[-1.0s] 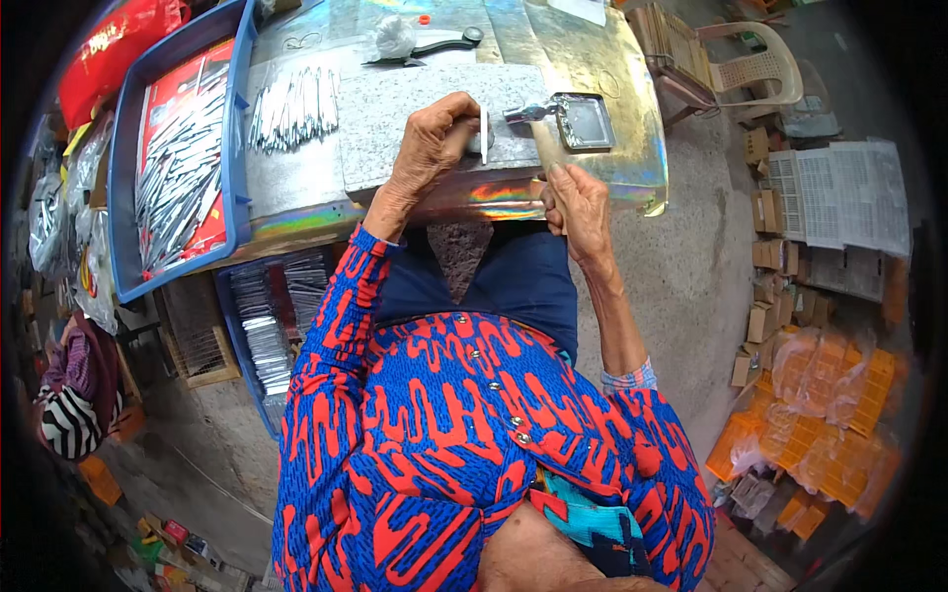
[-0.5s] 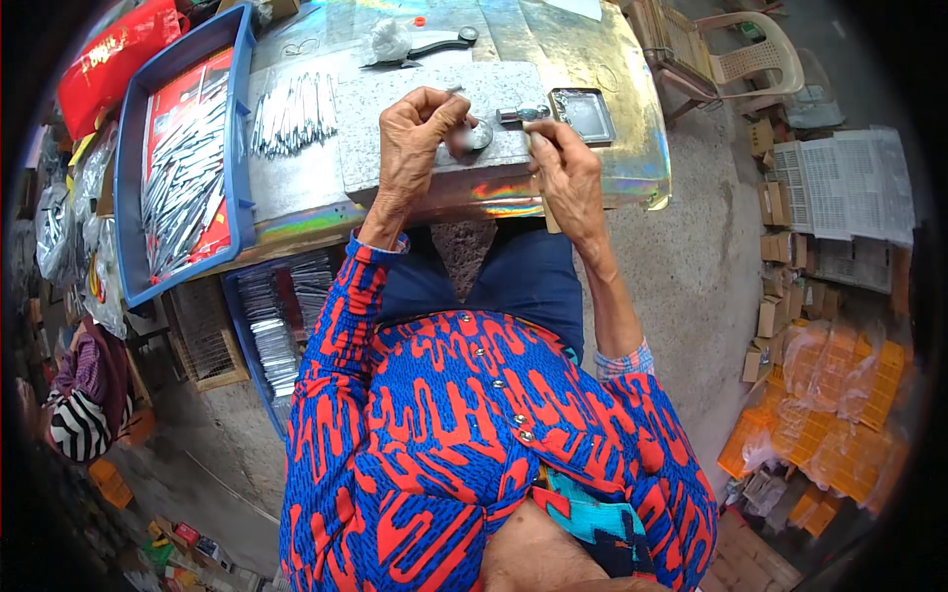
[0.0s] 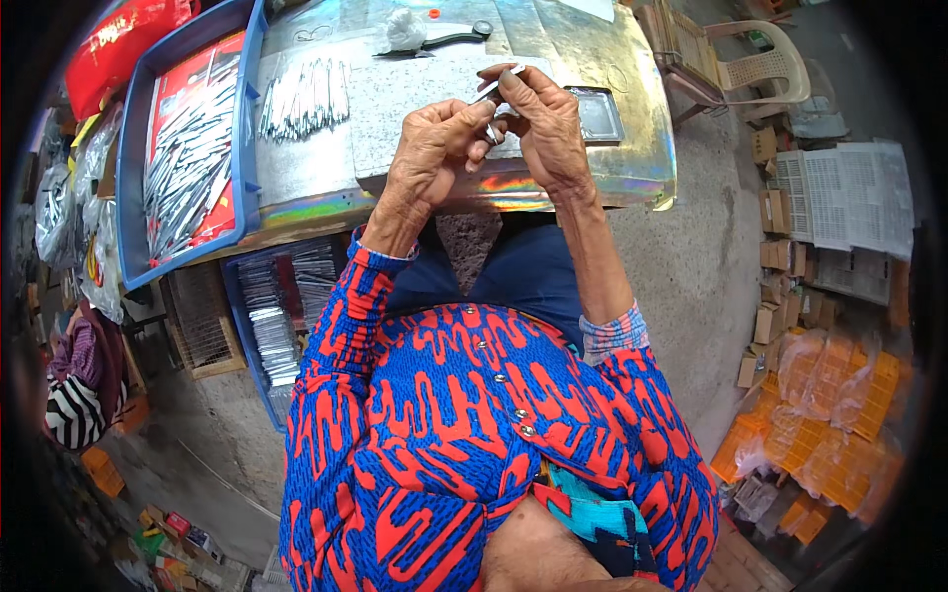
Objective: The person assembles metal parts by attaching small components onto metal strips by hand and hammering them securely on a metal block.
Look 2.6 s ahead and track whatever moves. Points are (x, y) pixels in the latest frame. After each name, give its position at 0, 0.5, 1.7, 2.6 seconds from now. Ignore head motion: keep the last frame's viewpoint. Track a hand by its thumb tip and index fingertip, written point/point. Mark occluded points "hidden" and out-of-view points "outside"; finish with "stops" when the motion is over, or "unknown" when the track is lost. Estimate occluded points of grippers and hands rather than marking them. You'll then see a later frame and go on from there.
thin silver metal strip: (496, 86) (486, 91) (365, 116) hidden
left hand: (481, 105)/(479, 121) (471, 105)/(472, 118) (364, 99)/(368, 102) (296, 107)/(290, 102)
right hand: (509, 79)/(488, 79) (508, 78)/(485, 83) (605, 124)/(601, 122) (597, 128)/(604, 133)

